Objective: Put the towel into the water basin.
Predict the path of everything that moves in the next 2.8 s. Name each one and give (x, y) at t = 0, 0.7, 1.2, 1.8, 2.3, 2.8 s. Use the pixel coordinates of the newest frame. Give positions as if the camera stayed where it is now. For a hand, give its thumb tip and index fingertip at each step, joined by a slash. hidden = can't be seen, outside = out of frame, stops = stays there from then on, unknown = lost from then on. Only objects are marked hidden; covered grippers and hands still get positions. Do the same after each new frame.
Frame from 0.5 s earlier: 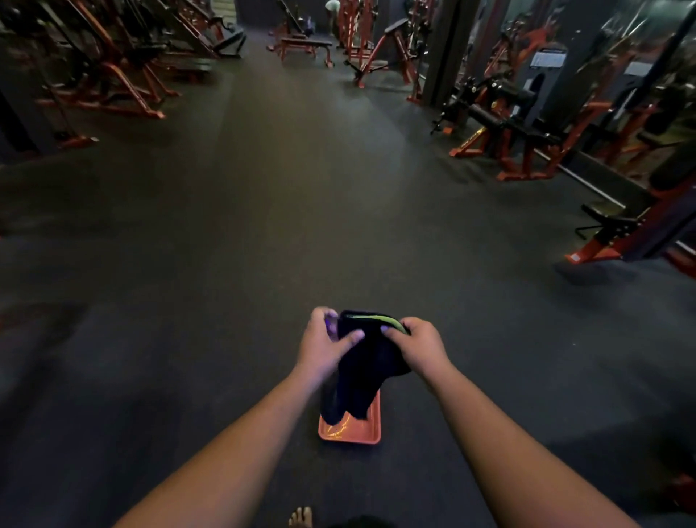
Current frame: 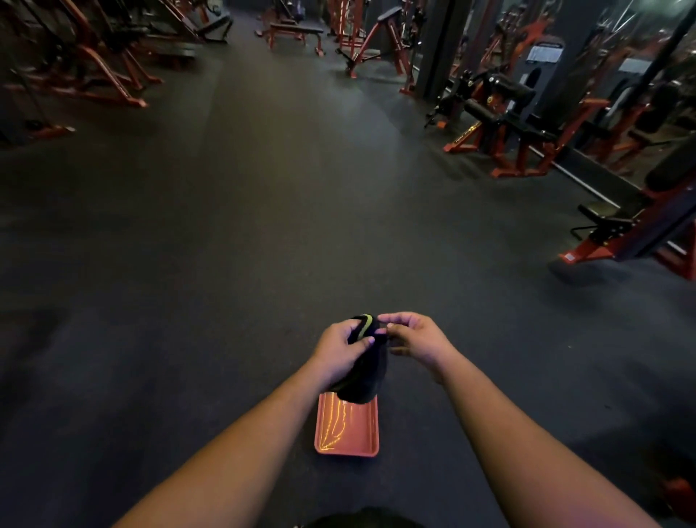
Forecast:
dark towel with green side: (363, 361) (364, 357) (370, 325) (362, 385) stops
left hand: (371, 344)/(375, 337) (349, 353)/(352, 333) (361, 285)/(365, 290) (343, 397)/(348, 386) (335, 399)/(338, 393) (357, 398)/(343, 377)
right hand: (387, 333)/(378, 322) (391, 340)/(389, 332) (382, 333)/(382, 326) (379, 398)/(375, 384) (375, 397)/(371, 393) (371, 399)/(378, 388)

